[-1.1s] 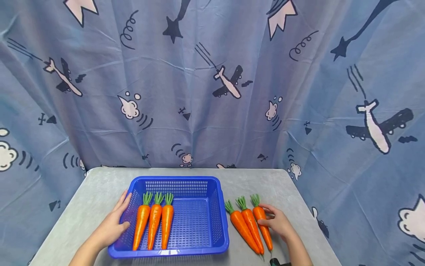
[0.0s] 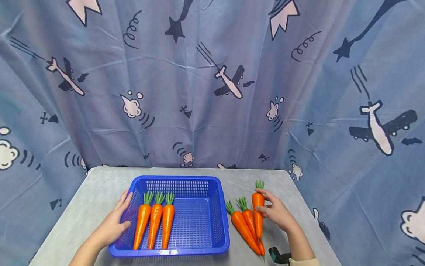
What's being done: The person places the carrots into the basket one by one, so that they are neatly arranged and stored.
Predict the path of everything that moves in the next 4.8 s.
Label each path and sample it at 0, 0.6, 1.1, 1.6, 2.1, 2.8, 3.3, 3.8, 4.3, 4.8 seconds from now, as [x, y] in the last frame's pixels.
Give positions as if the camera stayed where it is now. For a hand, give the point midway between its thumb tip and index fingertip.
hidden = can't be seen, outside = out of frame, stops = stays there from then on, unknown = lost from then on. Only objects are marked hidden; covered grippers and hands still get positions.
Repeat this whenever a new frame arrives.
orange toy carrot with green top: [258, 210] [249, 202] [238, 195] [226, 192] [211, 190] [187, 194] [180, 205] [180, 215] [180, 222] [180, 223]
right hand: [262, 198] [254, 190] [246, 181] [234, 179] [219, 178] [194, 182] [185, 194] [184, 204] [184, 211] [181, 211]

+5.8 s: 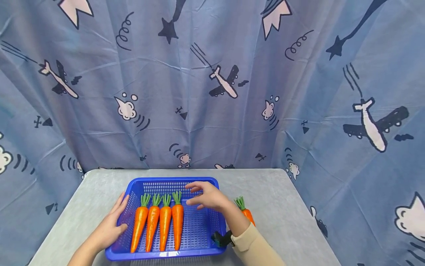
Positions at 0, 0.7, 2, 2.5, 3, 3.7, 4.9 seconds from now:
orange toy carrot with green top: [248, 217] hidden [251, 226] [251, 225] [249, 213] [236, 197] [199, 194]
right hand: [193, 196] [221, 191] [251, 215] [252, 215] [252, 201] [241, 184] [204, 182]

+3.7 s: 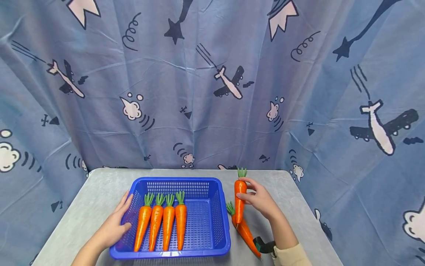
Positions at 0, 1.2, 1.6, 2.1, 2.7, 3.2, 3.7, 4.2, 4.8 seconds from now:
orange toy carrot with green top: [240, 198] [203, 195] [197, 197] [193, 205] [191, 216] [191, 224] stops
right hand: [245, 185] [208, 182] [201, 185] [196, 193] [194, 204] [194, 212] [197, 209] [202, 197] [232, 191]

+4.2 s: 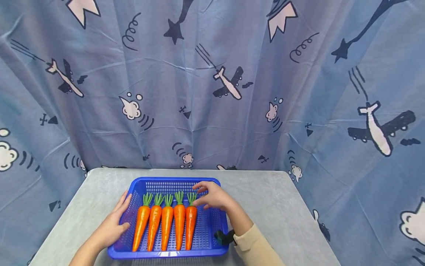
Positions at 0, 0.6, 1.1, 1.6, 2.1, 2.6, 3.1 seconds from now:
orange toy carrot with green top: [237, 221] [237, 221] [237, 221] [243, 231] [241, 231] [241, 219] hidden
right hand: [201, 197] [231, 191] [247, 212] [244, 224] [244, 223] [246, 208] unknown

